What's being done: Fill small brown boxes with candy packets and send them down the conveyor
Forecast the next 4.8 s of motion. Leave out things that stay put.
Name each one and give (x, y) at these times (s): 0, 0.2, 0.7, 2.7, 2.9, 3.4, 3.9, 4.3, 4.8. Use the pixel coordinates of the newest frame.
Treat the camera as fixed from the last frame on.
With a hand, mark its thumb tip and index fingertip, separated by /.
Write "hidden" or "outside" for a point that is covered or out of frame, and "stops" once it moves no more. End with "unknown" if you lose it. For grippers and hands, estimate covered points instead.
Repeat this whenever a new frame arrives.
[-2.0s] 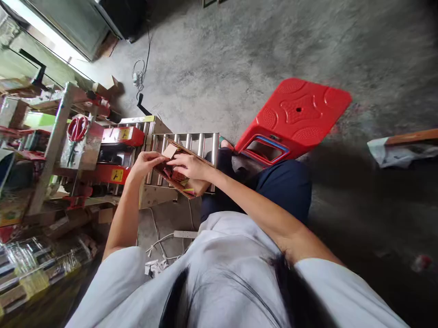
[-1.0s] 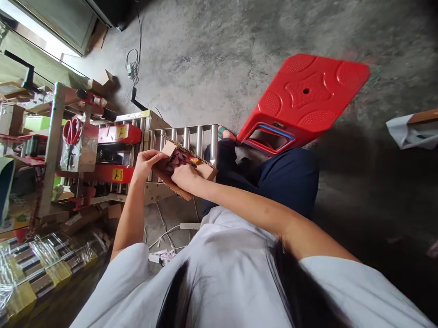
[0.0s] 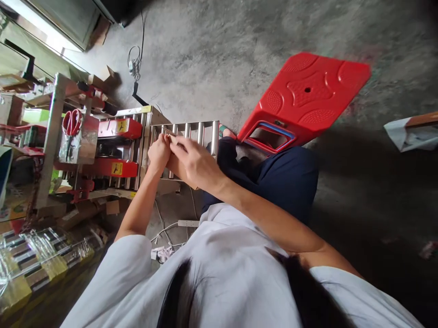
small brown candy box: hidden hidden hidden hidden hidden (372, 202) (178, 159) stops
left hand: (169, 137)/(169, 141) (165, 138)/(161, 133) (216, 184)/(198, 152) (272, 161)/(272, 145) (380, 225)/(360, 210) (293, 163)/(298, 172) unknown
right hand: (183, 155)/(174, 145) (182, 178)/(182, 151) (202, 167)/(193, 159) unknown

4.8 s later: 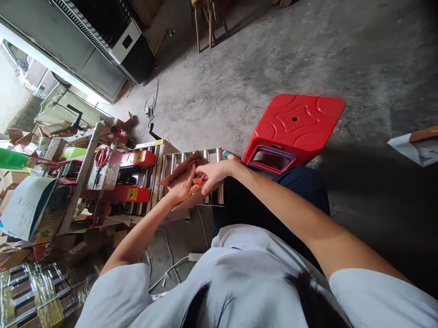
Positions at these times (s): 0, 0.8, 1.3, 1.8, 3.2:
left hand: (199, 185)/(197, 164) (190, 180)/(171, 167) (191, 181)/(179, 177) (210, 196)/(195, 177) (254, 179)/(253, 157)

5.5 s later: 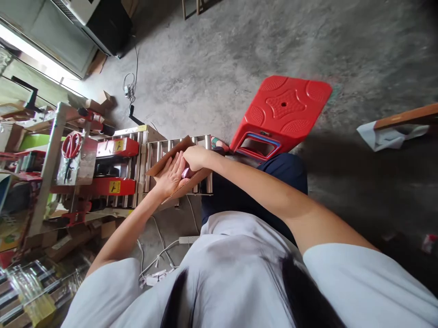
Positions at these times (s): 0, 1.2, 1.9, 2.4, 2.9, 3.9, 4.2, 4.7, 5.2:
small brown candy box: (178, 170) (189, 183) (184, 168) hidden hidden hidden hidden hidden hidden
small brown candy box: hidden hidden hidden hidden hidden (352, 198) (188, 165) (172, 171) (184, 167)
left hand: (189, 179)/(185, 156) (179, 169)/(172, 165) (215, 165)/(200, 148) unknown
right hand: (188, 169)/(187, 167) (180, 166)/(178, 165) (208, 169)/(200, 156) (247, 182)/(240, 177) unknown

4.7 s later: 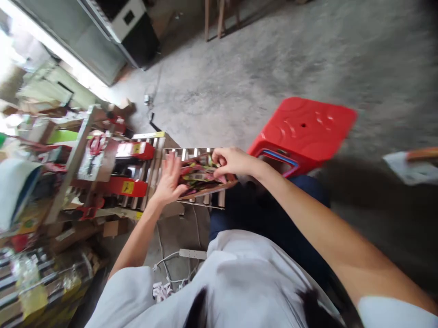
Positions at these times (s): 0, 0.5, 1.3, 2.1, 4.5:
small brown candy box: (198, 178) (208, 177) (198, 176) (200, 172) hidden
left hand: (189, 187)/(181, 158) (207, 188)/(207, 179) (191, 179)/(190, 174) (204, 180)/(186, 158) unknown
right hand: (217, 174)/(217, 164) (212, 179)/(210, 170) (210, 175)/(206, 162) (200, 175)/(201, 175) unknown

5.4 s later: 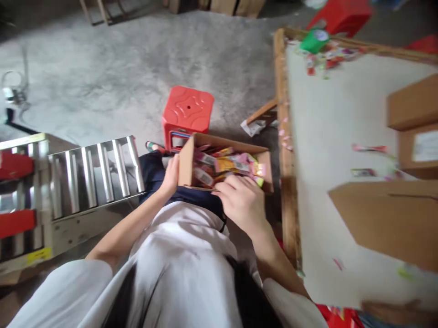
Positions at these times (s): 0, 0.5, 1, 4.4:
small brown candy box: (224, 166) (83, 181) (94, 179) hidden
small brown candy box: (390, 223) hidden hidden (85, 175)
right hand: (217, 188)/(214, 193) (83, 192)/(81, 195) (111, 185)/(114, 180) (92, 193)/(88, 192)

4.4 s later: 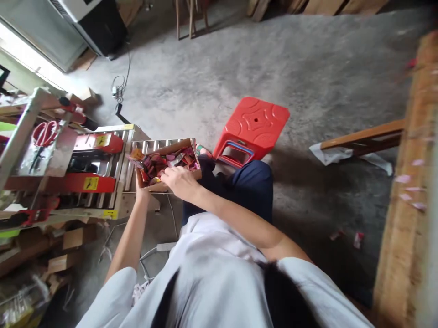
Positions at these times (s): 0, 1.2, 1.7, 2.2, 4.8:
left hand: (141, 166)/(149, 158) (162, 171)/(153, 156) (166, 168)/(157, 142) (167, 168)/(159, 147) (194, 165)/(200, 166)
right hand: (165, 180)/(161, 178) (165, 167)/(156, 158) (166, 160)/(166, 158) (168, 161)/(169, 162) (245, 188)/(242, 193)

